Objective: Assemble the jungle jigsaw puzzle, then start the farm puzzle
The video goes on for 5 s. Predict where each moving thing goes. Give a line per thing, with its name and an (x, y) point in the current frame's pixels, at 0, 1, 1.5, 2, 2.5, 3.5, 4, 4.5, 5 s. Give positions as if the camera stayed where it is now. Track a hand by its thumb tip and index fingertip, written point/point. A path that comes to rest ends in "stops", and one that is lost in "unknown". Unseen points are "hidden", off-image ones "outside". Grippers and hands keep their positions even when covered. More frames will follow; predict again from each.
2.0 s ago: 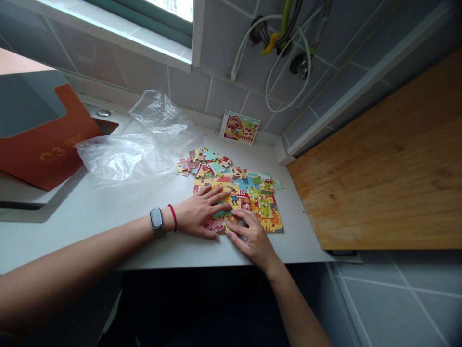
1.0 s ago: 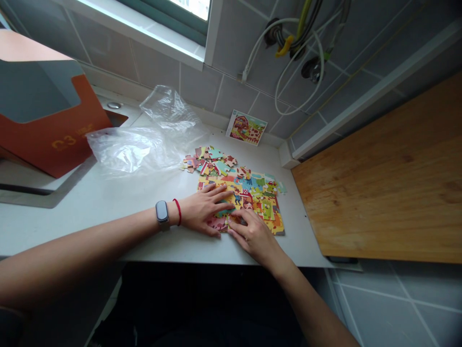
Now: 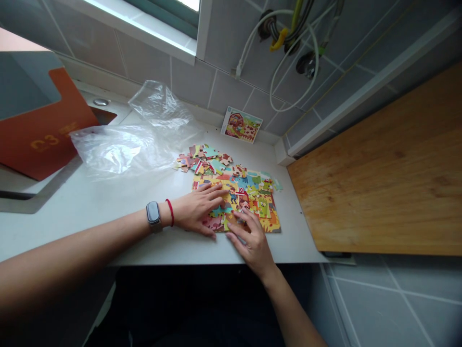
left hand: (216, 238)/(225, 208) (214, 232)/(220, 211) (218, 235)/(221, 210) (217, 235)/(220, 211) (218, 236)/(219, 213) (220, 230)/(233, 191) (205, 164)/(223, 165) stops
right hand: (231, 233)/(226, 225) (231, 233)/(229, 219) (256, 225)/(254, 216) (249, 235)/(243, 224) (249, 232)/(242, 223) (249, 227)/(243, 219) (246, 224)/(239, 212) (245, 215)/(237, 206) (235, 211)/(228, 202)

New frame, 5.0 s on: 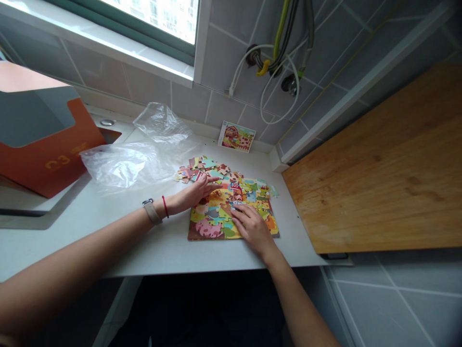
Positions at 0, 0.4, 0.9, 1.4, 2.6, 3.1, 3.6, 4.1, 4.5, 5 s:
left hand: (207, 175)/(222, 177) (208, 176)/(222, 178) (210, 177)/(223, 178) (210, 178)/(223, 180) (212, 179)/(225, 181) (207, 175)/(222, 180) (189, 165)/(201, 176) (192, 166)/(200, 172) (199, 170)/(202, 175) (201, 172)/(201, 168)
right hand: (234, 217)/(227, 209) (229, 219)/(219, 207) (230, 215)/(219, 207) (232, 217)/(218, 206) (222, 224)/(211, 215) (237, 218)/(230, 208) (248, 212)/(241, 208) (230, 222)/(230, 211) (243, 214)/(236, 204) (237, 216)/(233, 208)

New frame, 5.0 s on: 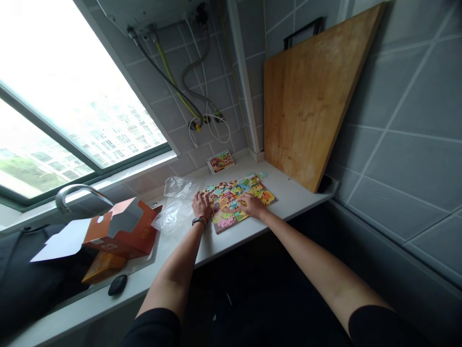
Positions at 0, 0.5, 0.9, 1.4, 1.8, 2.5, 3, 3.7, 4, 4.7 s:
left hand: (205, 195)/(206, 194) (202, 202)/(203, 200) (205, 213)/(207, 211) (219, 232)/(215, 223) (220, 234)/(216, 226) (219, 234)/(216, 229) (219, 233)/(214, 229) (204, 222)/(206, 222) (205, 208)/(205, 205) (216, 194)/(217, 190)

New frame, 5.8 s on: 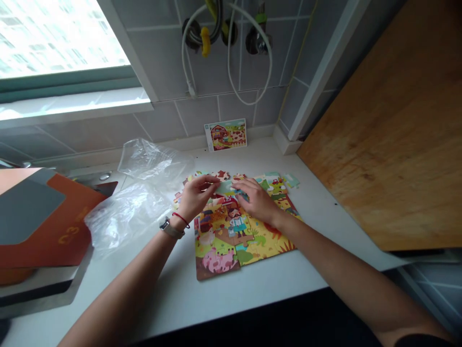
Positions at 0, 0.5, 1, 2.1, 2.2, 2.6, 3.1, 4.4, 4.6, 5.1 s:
pale green puzzle piece: hidden (199, 168) (199, 168) (199, 168) (199, 168) (199, 168) (199, 168) (188, 171) (188, 170) (179, 157)
red barn puzzle piece: hidden hidden hidden hidden hidden hidden hidden hidden (188, 183) (194, 168)
left hand: (219, 185)/(219, 184) (227, 183)/(226, 185) (225, 184)/(229, 185) (214, 185)/(227, 185) (212, 186)/(226, 186) (209, 181)/(215, 180) (187, 207)/(201, 191) (191, 177)/(193, 169) (188, 178)/(191, 164) (188, 165)/(180, 157)
right hand: (237, 194)/(228, 189) (244, 192)/(235, 177) (240, 195)/(229, 186) (235, 203)/(227, 196) (235, 202)/(227, 196) (234, 202)/(228, 196) (233, 203)/(228, 195) (234, 207)/(227, 198) (233, 208)/(227, 196) (233, 208)/(227, 193)

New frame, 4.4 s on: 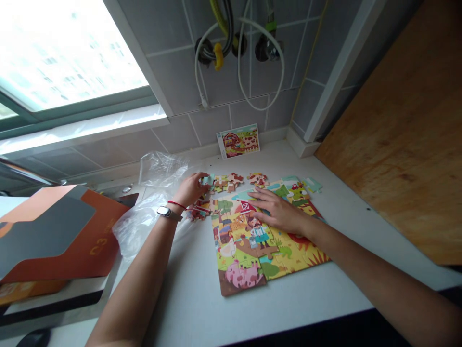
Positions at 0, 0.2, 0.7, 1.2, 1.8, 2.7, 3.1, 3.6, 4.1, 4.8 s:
pale green puzzle piece: (206, 180) (206, 179) (198, 167) (226, 174) (233, 180) stops
red barn puzzle piece: hidden (204, 191) (210, 176) (237, 188) (252, 188) (251, 204) (247, 207) (243, 207) (235, 206) (227, 201)
left hand: (207, 185)/(208, 177) (204, 186)/(207, 172) (205, 174)/(196, 167) (231, 185)/(224, 173) (237, 187)/(229, 176) (236, 204)/(253, 196) (229, 194)/(237, 190) (244, 217)/(245, 208) (232, 214)/(236, 204) (226, 212)/(229, 198)
right hand: (253, 215)/(245, 205) (253, 215)/(245, 204) (253, 216)/(245, 200) (255, 213)/(243, 201) (261, 196)/(252, 189) (258, 199)/(256, 198) (257, 203)/(254, 202) (258, 201)/(255, 200) (253, 215)/(249, 212) (254, 215)/(248, 213)

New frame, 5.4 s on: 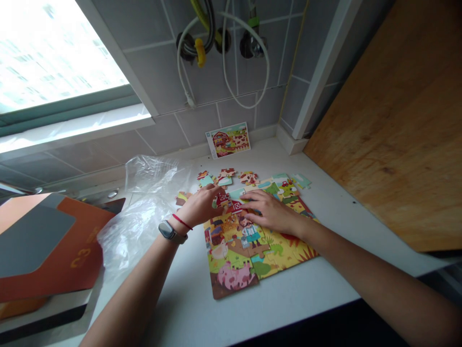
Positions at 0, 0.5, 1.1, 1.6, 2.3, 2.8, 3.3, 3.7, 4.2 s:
red barn puzzle piece: (222, 198) (226, 207) stops
left hand: (222, 208)/(224, 196) (224, 217)/(227, 208) (225, 218)/(229, 209) (229, 218)/(232, 212) (223, 220)/(230, 213) (222, 220)/(230, 213) (221, 222)/(218, 212) (222, 222)/(219, 211) (222, 216)/(221, 209)

